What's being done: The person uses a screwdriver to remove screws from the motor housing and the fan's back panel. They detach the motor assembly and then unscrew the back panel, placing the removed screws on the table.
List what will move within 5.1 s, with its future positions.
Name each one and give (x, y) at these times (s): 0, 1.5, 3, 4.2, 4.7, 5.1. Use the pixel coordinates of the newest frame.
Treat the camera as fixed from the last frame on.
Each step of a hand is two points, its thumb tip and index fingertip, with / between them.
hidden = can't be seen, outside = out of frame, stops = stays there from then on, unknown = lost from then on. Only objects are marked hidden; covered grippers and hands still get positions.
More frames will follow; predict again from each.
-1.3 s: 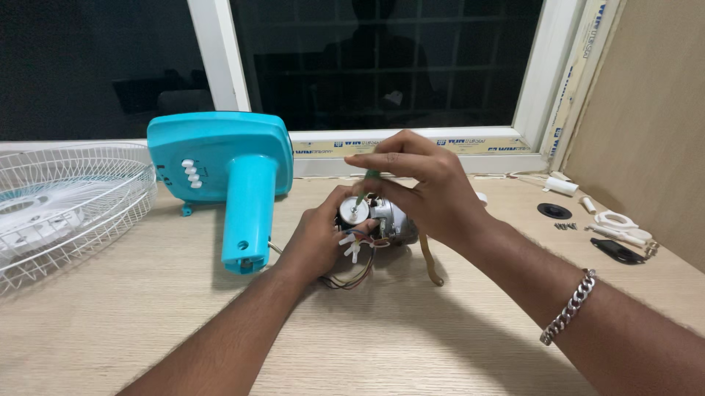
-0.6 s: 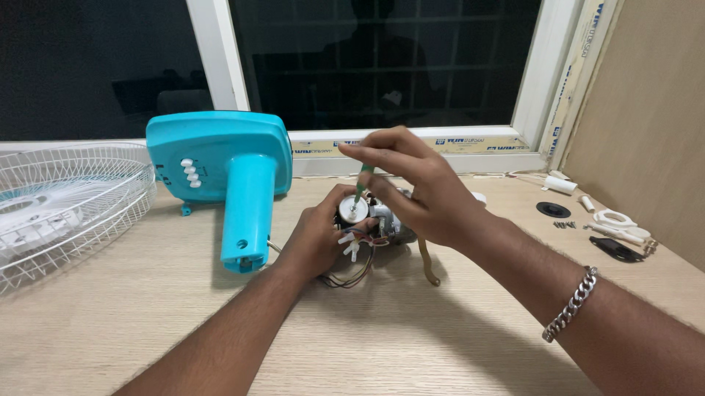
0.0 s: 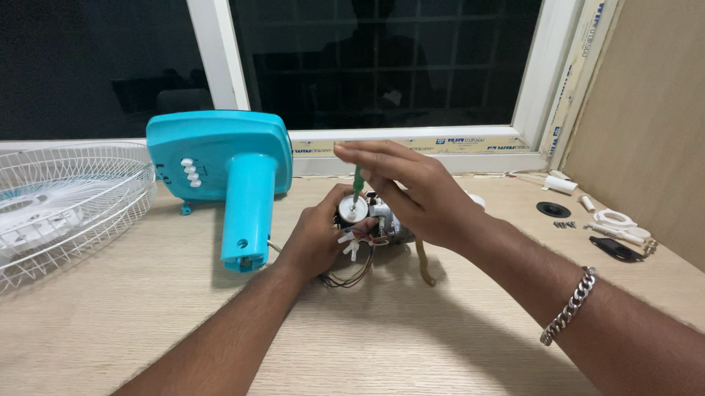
left hand: (378, 220)/(370, 194) (374, 224)/(355, 191) stops
right hand: (370, 180)/(342, 160) (367, 182)/(344, 161) (371, 174)/(351, 145) (368, 179)/(349, 156) (369, 181)/(350, 163) (366, 190)/(352, 169)

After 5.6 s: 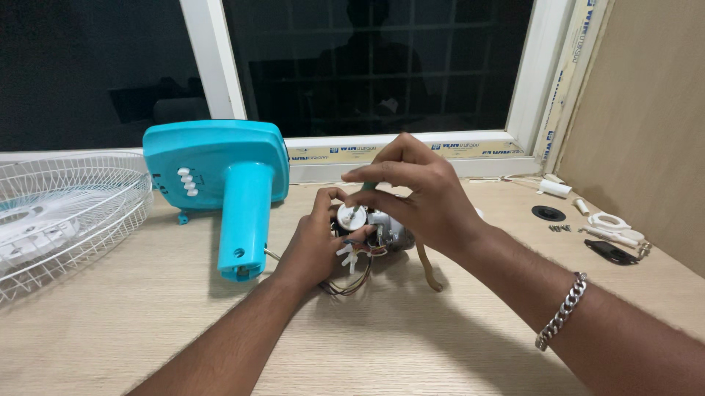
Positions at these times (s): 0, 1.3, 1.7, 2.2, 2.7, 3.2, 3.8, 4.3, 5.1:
green screwdriver: (366, 190) (356, 194) (357, 191) (357, 198) (361, 198) (361, 190) (356, 189) (360, 185) (424, 108)
right hand: (356, 203)/(347, 179) (355, 190)/(333, 169) (360, 186)/(334, 165) (354, 192)/(331, 172) (358, 190)/(340, 168) (360, 186)/(340, 155) (364, 187)/(333, 157) (361, 188)/(348, 159) (406, 107)/(401, 123)

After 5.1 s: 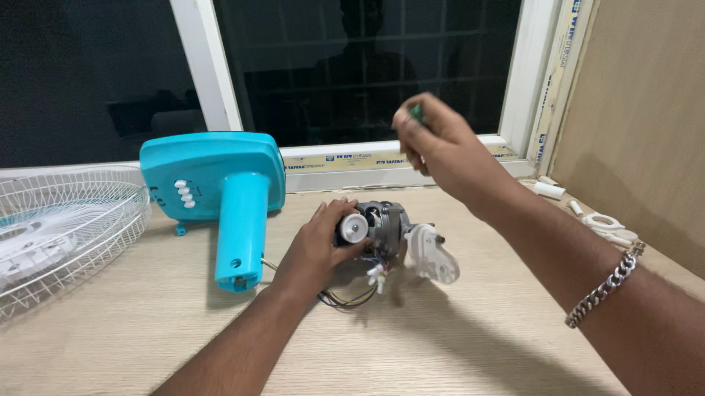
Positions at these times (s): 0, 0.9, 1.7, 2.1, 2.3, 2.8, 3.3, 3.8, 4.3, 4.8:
green screwdriver: (416, 116) (448, 230) (467, 231) (440, 223) (419, 249) (434, 237) (439, 235) (432, 232) (448, 225) (441, 229)
fan motor assembly with white bracket: (377, 229) (374, 225) (379, 233) (384, 233) (384, 236) (386, 240) (383, 239) (381, 240) (382, 235) (378, 231)
left hand: (367, 245)/(356, 210) (368, 244)/(352, 216) (373, 224)/(352, 211) (344, 237)/(358, 194) (353, 262)/(365, 206) (360, 264)/(374, 201) (374, 259)/(368, 208) (373, 283)/(370, 208) (370, 266)/(376, 207) (380, 266)/(379, 196)
right hand: (399, 114)/(394, 130) (426, 254)/(436, 229) (444, 241)/(447, 231) (409, 242)/(421, 228) (383, 278)/(410, 248) (421, 249)/(415, 232) (426, 246)/(421, 233) (423, 238)/(422, 240) (423, 226)/(418, 230) (409, 233)/(410, 227)

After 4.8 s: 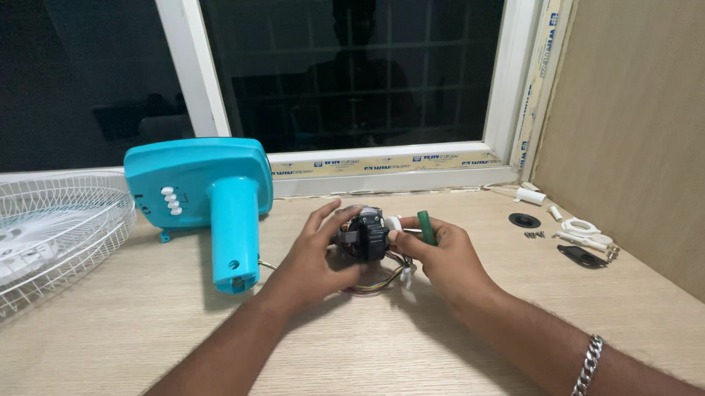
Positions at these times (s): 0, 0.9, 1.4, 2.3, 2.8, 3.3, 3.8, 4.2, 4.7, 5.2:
green screwdriver: (426, 232) (436, 211) (428, 221) (392, 203) (384, 194) (395, 228) (407, 239) (390, 253) (405, 247) (408, 212)
fan motor assembly with white bracket: (365, 235) (355, 231) (355, 229) (353, 229) (348, 222) (364, 200) (383, 224) (374, 221) (373, 220) (383, 224)
left hand: (367, 270)/(365, 201) (364, 264)/(358, 211) (351, 272)/(353, 216) (364, 256)/(336, 239) (355, 249)/(327, 213) (359, 249)/(345, 150) (379, 267)/(374, 193) (379, 256)/(359, 201) (377, 250)/(360, 204) (376, 253)/(373, 209)
right hand: (395, 237)/(396, 231) (420, 214)/(409, 219) (405, 239)/(423, 232) (363, 210)/(386, 212) (357, 220)/(378, 198) (394, 179)/(383, 194) (405, 213)/(365, 217) (402, 215)/(364, 226) (397, 207)/(373, 245) (374, 239)/(395, 229)

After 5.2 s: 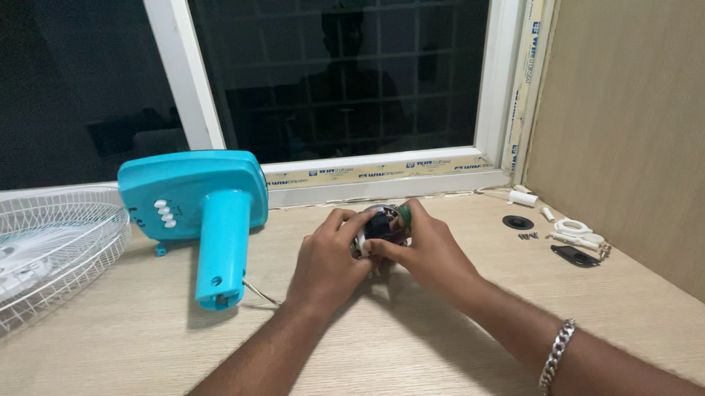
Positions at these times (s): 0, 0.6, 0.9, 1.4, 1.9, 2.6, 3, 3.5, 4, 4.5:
green screwdriver: (405, 217) (430, 219) (432, 224) (416, 227) (419, 194) (399, 221) (394, 224) (390, 222) (385, 222) (382, 219)
fan motor assembly with white bracket: (381, 229) (387, 228) (386, 228) (376, 236) (369, 237) (368, 237) (363, 234) stops
left hand: (375, 258)/(371, 214) (355, 285)/(342, 235) (355, 270)/(356, 208) (380, 282)/(369, 208) (386, 280)/(364, 212) (384, 276)/(359, 216) (380, 269)/(355, 214) (385, 267)/(355, 210) stops
right hand: (373, 245)/(393, 234) (400, 233)/(418, 231) (400, 238)/(417, 234) (382, 239)/(398, 223) (430, 182)/(408, 170) (393, 230)/(397, 214) (390, 233)/(393, 218) (390, 232)/(392, 217) (379, 234)/(384, 217) (374, 230)/(383, 202)

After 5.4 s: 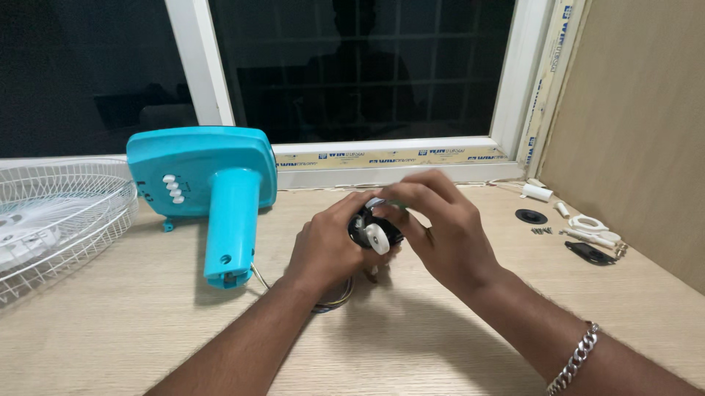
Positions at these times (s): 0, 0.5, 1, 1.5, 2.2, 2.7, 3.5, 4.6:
green screwdriver: (391, 202) (401, 194) (415, 188) (408, 186) (400, 182) (389, 182) (406, 210) (387, 233)
left hand: (399, 259)/(375, 196) (400, 251)/(370, 193) (402, 252)/(375, 192) (405, 248)/(378, 190) (401, 249)/(371, 192) (398, 245)/(367, 189) (393, 257)/(373, 196) (380, 281)/(381, 206)
right hand: (383, 213)/(384, 192) (397, 202)/(405, 185) (407, 188)/(415, 177) (400, 188)/(411, 178) (390, 188)/(395, 176) (391, 190)/(381, 160) (402, 216)/(388, 213) (398, 246)/(411, 274)

